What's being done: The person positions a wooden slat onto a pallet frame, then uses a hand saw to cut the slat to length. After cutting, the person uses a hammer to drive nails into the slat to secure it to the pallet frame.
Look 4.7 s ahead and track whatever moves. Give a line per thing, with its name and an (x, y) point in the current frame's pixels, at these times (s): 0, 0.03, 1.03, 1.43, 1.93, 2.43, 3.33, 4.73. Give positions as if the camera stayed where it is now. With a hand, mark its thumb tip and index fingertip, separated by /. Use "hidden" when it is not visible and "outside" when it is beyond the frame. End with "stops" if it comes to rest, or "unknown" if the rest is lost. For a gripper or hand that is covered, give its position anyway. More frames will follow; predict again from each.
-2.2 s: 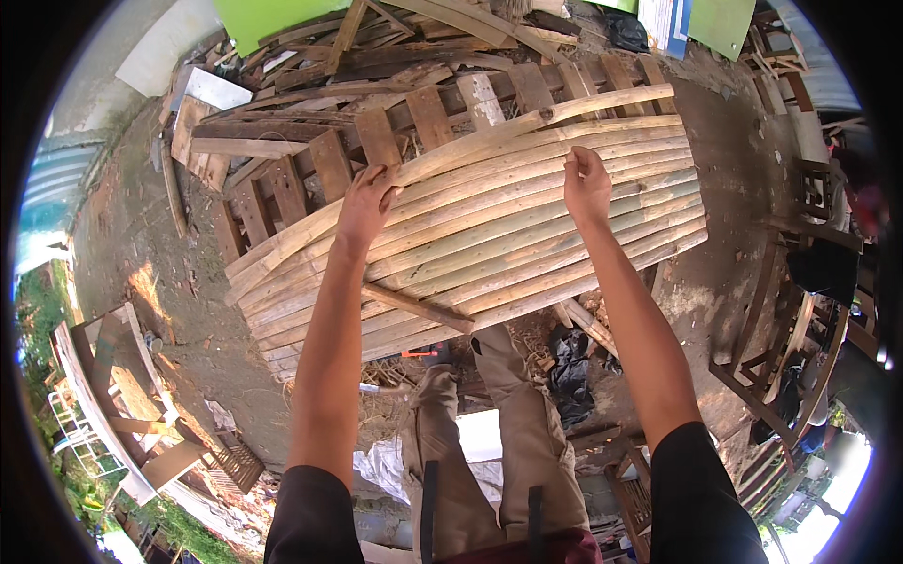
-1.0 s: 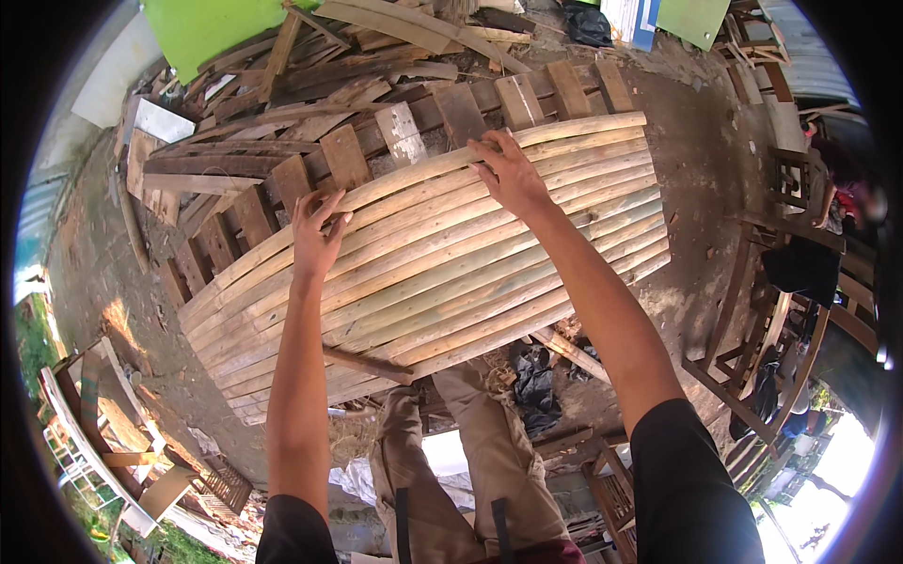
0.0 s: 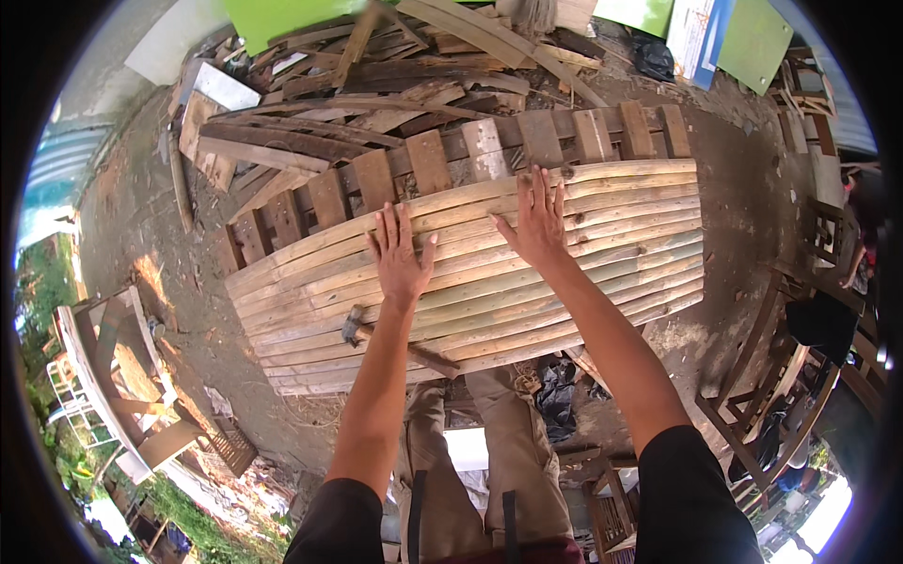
long bamboo slat: (444, 202) (438, 202) (431, 196) (451, 171) stops
small black plastic bag: hidden hidden hidden hidden (566, 377) (559, 359) stops
left hand: (428, 233)/(397, 202) (431, 233)/(399, 202) (430, 230)/(397, 197) (452, 320)/(447, 295) (525, 415)/(524, 410) (549, 361)/(563, 359) (540, 355)/(560, 352) (545, 356)/(553, 354)
right hand: (494, 213)/(519, 171) (490, 217)/(509, 173) (478, 212)/(489, 172) (524, 330)/(543, 310) (537, 422)/(537, 421) (546, 368)/(550, 368) stops

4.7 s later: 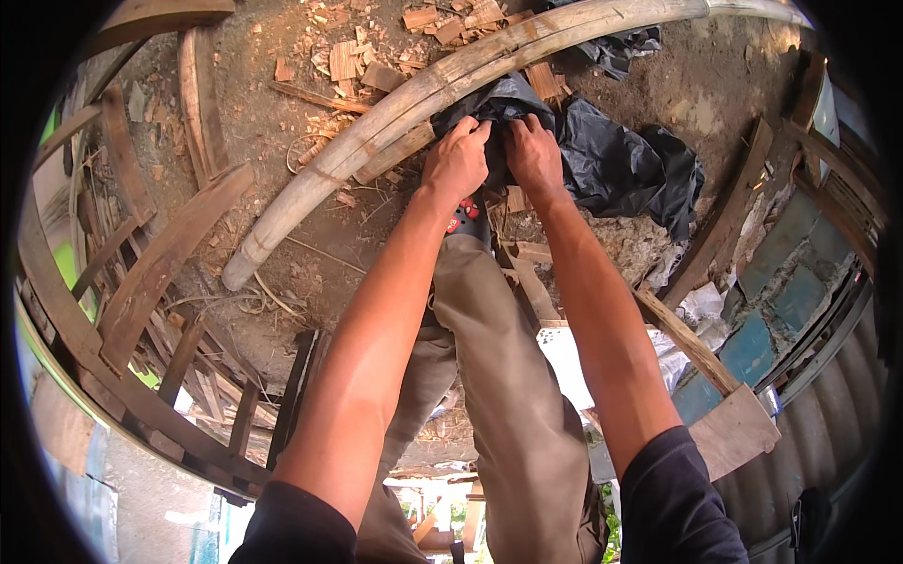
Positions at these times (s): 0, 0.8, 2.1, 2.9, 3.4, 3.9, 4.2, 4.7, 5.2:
left hand: (480, 146)/(487, 122) (515, 149)/(505, 136) (266, 541)/(269, 527) (113, 488)/(114, 476) unknown
right hand: (506, 137)/(512, 126) (529, 148)/(537, 143) (276, 466)/(256, 450) unknown

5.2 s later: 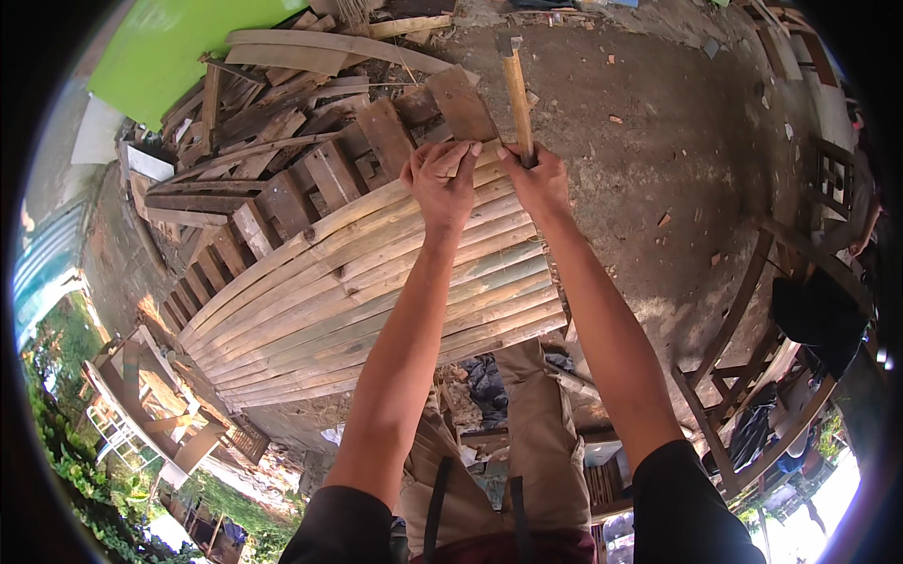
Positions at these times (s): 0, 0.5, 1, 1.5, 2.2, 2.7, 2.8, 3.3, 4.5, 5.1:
wooden-handled claw hammer: (519, 110) (529, 118) (540, 228) (536, 225) (544, 231) (548, 237) (536, 233) (532, 268) (518, 228) (518, 245)
left hand: (479, 149)/(472, 145) (482, 156)/(479, 150) (490, 165)/(488, 154) (490, 166)/(489, 155) (453, 132)/(446, 111) (433, 134)/(404, 105) (433, 135)/(406, 107) (431, 137)/(410, 107) (425, 137)/(409, 107) (419, 143)/(409, 107)
right hand: (498, 153)/(511, 153) (512, 157)/(528, 175) (529, 266)/(534, 268) (528, 264)/(539, 264) (535, 270)/(540, 271) (534, 273)/(537, 278) (532, 276)/(537, 280) (521, 284)/(533, 281) (524, 276)/(539, 276) (529, 272)/(543, 268)

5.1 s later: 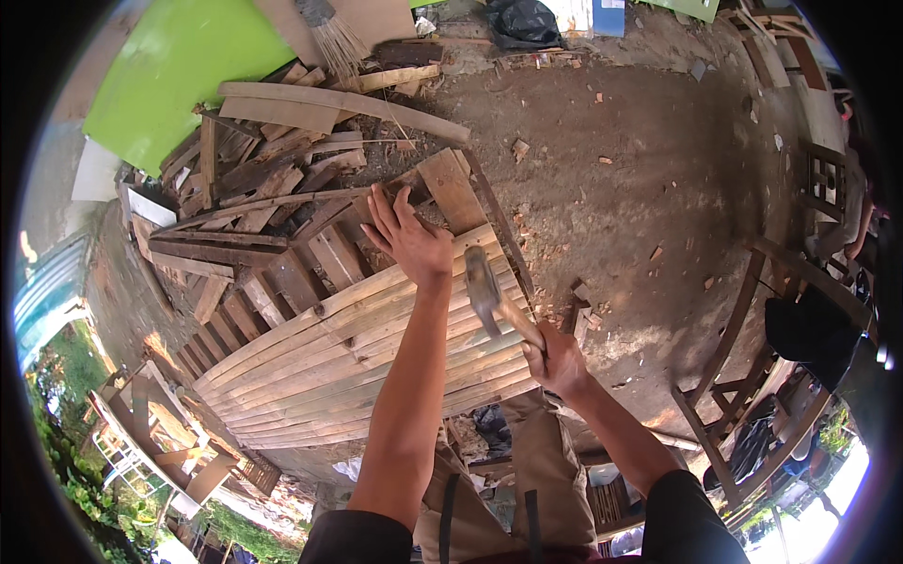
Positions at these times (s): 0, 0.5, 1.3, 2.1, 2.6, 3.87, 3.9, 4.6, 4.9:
wooden-handled claw hammer: (514, 313) (505, 287) (504, 434) (499, 269) (495, 266) (490, 435) stops
left hand: (418, 219)/(407, 185) (408, 215)/(401, 184) (410, 405)/(406, 379) (415, 299)/(390, 262) (416, 302)/(391, 263) (469, 460)/(476, 449) (468, 461)/(475, 451) (480, 440)/(483, 429) (472, 428)/(471, 416)
right hand: (523, 340)/(536, 334) (518, 322)/(529, 319) (485, 454)/(474, 459) (477, 304)/(483, 309) (483, 297)/(487, 302) (485, 397)/(492, 395) (481, 394)/(487, 391) (482, 386)/(492, 378) (485, 385)/(499, 376)

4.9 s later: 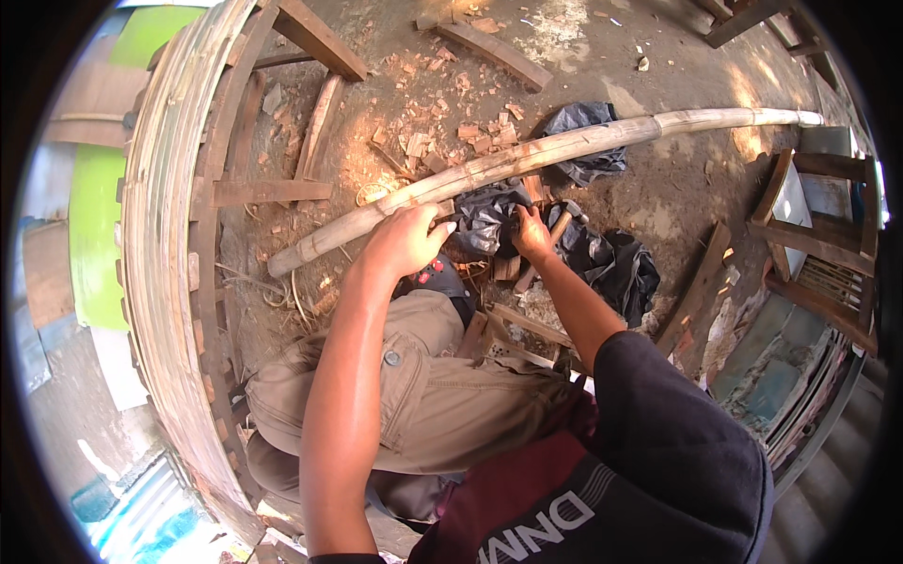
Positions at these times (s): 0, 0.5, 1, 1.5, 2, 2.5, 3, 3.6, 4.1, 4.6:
wooden-handled claw hammer: (550, 240) (550, 240) (550, 240) (550, 240) (550, 240) (550, 240) (550, 240) (553, 252) (573, 211) (238, 333)
small black plastic bag: (488, 219) (489, 220) (493, 220) (495, 222) (492, 224) (488, 224) (503, 229) (503, 229) (503, 229) hidden
left hand: (454, 227)/(441, 217) (465, 233)/(452, 222) (466, 235)/(455, 224) (466, 234)/(458, 222) (464, 235)/(456, 225) (461, 236)/(453, 233) (481, 229)/(473, 216) (510, 203)/(511, 194) (410, 222)/(423, 206) (200, 483)/(190, 469)
right hand: (517, 234)/(519, 204) (518, 229)/(518, 210) (519, 226)/(519, 218) (524, 221)/(524, 224) (523, 223)/(523, 225) (521, 212)/(521, 204) (532, 200)/(529, 207) (538, 213)/(551, 210) (544, 214)/(558, 214) (248, 297)/(251, 256)

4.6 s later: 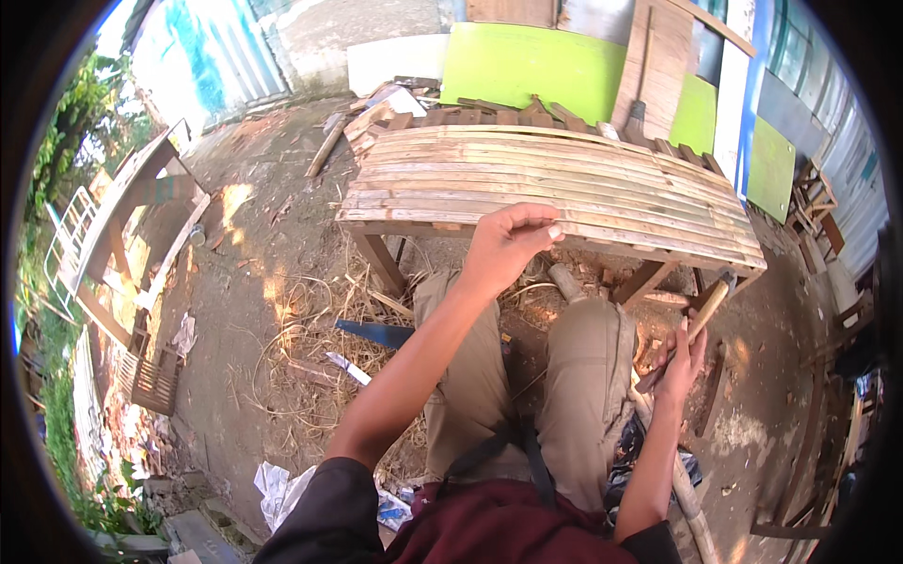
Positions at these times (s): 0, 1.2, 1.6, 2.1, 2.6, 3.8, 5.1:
wooden-handled claw hammer: (691, 329) (428, 139) (433, 134) (426, 115) (402, 134) (421, 118) (406, 112)
left hand: (554, 229)/(558, 219) (378, 135)/(374, 138) (382, 136)/(377, 139) (385, 135)/(377, 138) (386, 135)/(381, 136) (380, 139)/(379, 147) (385, 137)/(387, 148)
right hand: (683, 323)/(686, 317) (422, 138)/(428, 136) (425, 133)/(429, 134) (413, 115)/(421, 124) (396, 130)/(408, 137) (413, 116)/(415, 129) (401, 119)/(415, 130)

